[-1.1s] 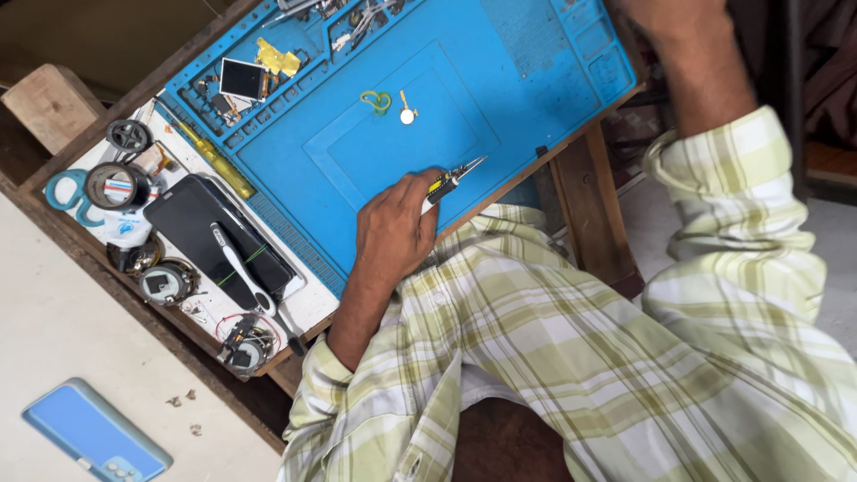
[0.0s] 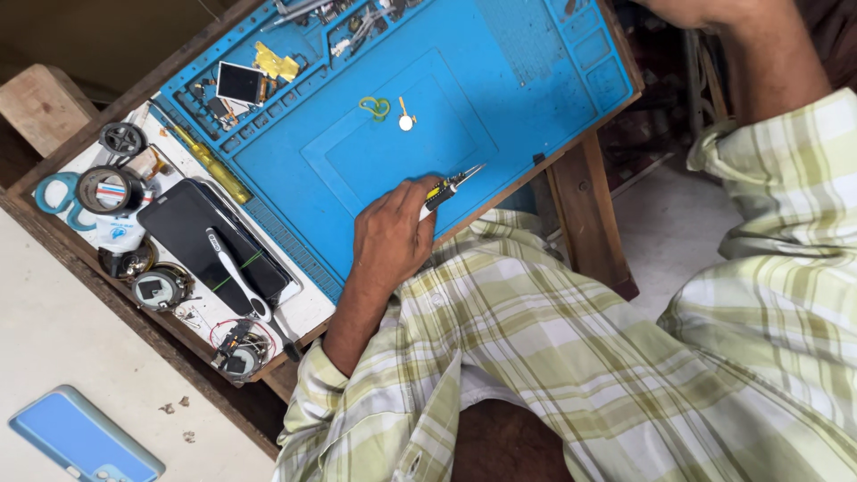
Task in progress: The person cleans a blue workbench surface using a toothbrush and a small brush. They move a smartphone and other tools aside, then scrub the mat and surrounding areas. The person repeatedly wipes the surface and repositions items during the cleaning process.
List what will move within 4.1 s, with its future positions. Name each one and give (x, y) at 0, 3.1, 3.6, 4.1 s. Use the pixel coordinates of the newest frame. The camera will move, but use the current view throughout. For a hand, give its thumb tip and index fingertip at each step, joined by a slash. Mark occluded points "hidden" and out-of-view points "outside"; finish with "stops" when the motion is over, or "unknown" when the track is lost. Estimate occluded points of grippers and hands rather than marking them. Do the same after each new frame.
right hand: (608, 42)/(618, 50) outside unknown

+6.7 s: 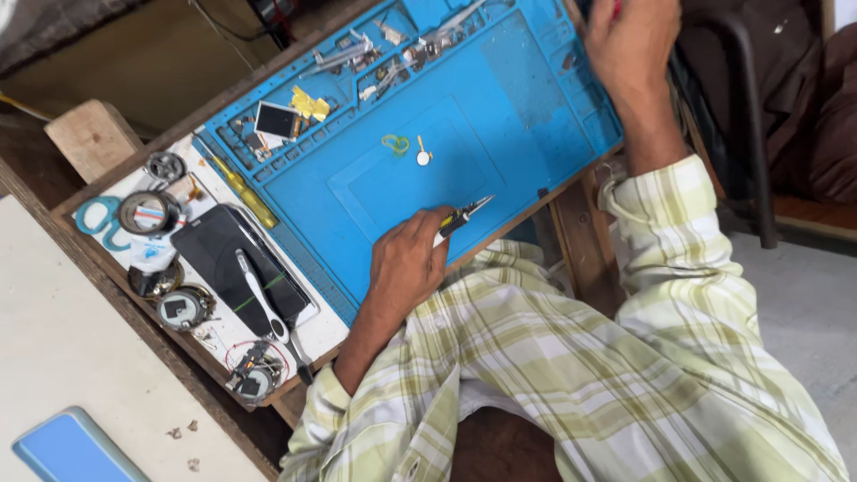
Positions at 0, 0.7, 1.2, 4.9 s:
pink, white and blue toothbrush: (616, 7) (604, 19) (596, 28) hidden
right hand: outside/(604, 2) (577, 19)/(576, 21) (584, 16)/(590, 18) unknown

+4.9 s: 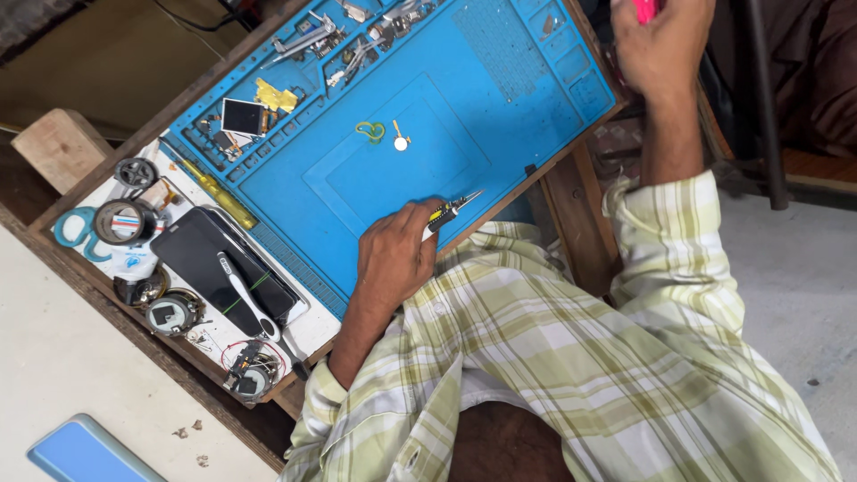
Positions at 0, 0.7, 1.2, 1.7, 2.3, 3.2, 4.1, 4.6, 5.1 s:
pink, white and blue toothbrush: hidden (625, 11) (565, 7) (518, 30) (647, 143) (627, 149) (610, 58) (627, 68) (683, 80)
black and yellow glue tube with pointed nozzle: (443, 216) (441, 212) (442, 202) (443, 194) (442, 209) (436, 211) (429, 212) (433, 214) (435, 218)
left hand: (427, 235)/(437, 203) (428, 231)/(437, 202) (431, 223)/(438, 191) (430, 217)/(436, 183) (430, 229)/(440, 194) (431, 226)/(435, 197) (424, 225)/(431, 197) (425, 226)/(433, 200) (428, 232)/(436, 202)

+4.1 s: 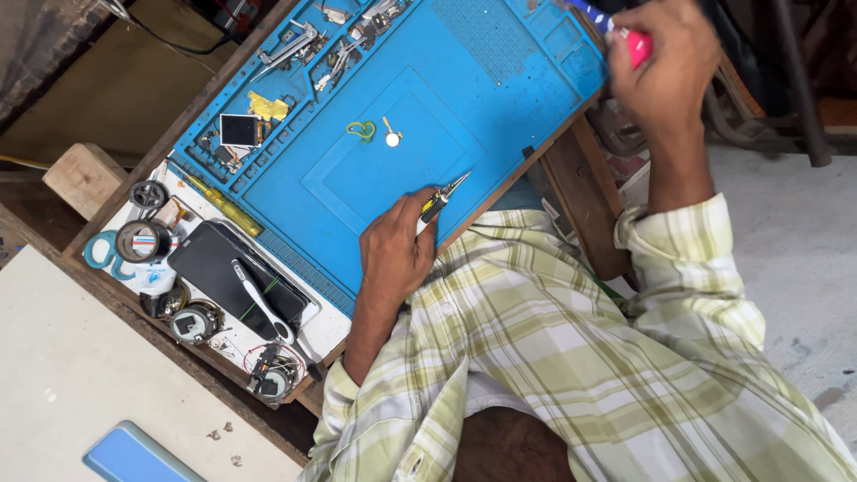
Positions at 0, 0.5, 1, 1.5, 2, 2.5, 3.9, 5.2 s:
pink, white and blue toothbrush: (611, 25) (628, 33) (694, 38) (420, 105) (396, 190) (397, 182) (406, 200) (397, 202)
black and yellow glue tube with pointed nozzle: (434, 206) (438, 208) (440, 211) (434, 210) (423, 192) (420, 178) (449, 202) (430, 206)
green rubber band: (362, 130) (362, 130) (362, 130) (362, 130) (362, 130) (366, 122) (420, 104) hidden
small coin vibration motor with flex tail: (392, 138) (392, 138) (392, 138) (392, 138) hidden hidden (406, 120) hidden
left hand: (430, 219)/(434, 191) (431, 221)/(436, 194) (435, 226)/(439, 196) (430, 222)/(430, 195) (425, 202)/(420, 176) (424, 194)/(413, 162) (438, 223)/(438, 189) (423, 220)/(422, 190)
right hand: (627, 34)/(632, 21) (612, 25)/(619, 6) (687, 3)/(689, 9) (438, 114)/(428, 98) (393, 147)/(383, 137) (396, 124)/(383, 109) (421, 131)/(428, 107) unknown

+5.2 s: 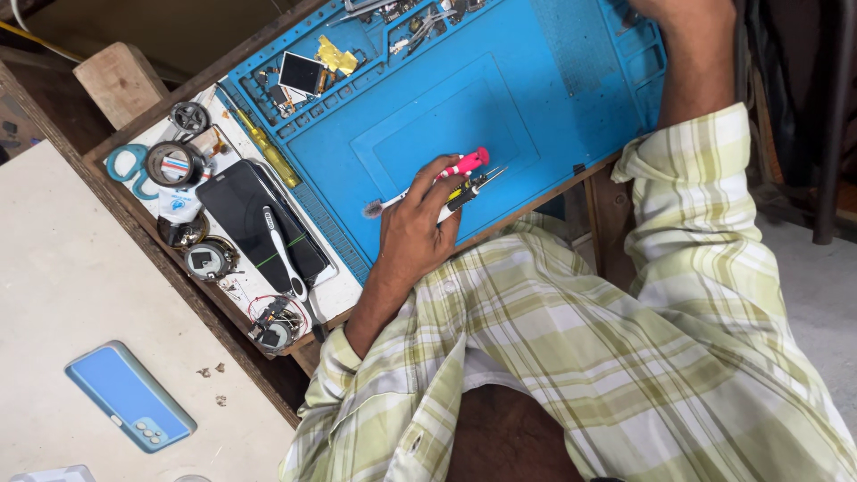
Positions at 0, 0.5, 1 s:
pink, white and blue toothbrush: (431, 182) (432, 181) (453, 186)
black and yellow glue tube with pointed nozzle: (462, 194) (464, 195) (493, 206)
left hand: (452, 207)/(459, 177) (454, 211)/(462, 178) (469, 220)/(494, 185)

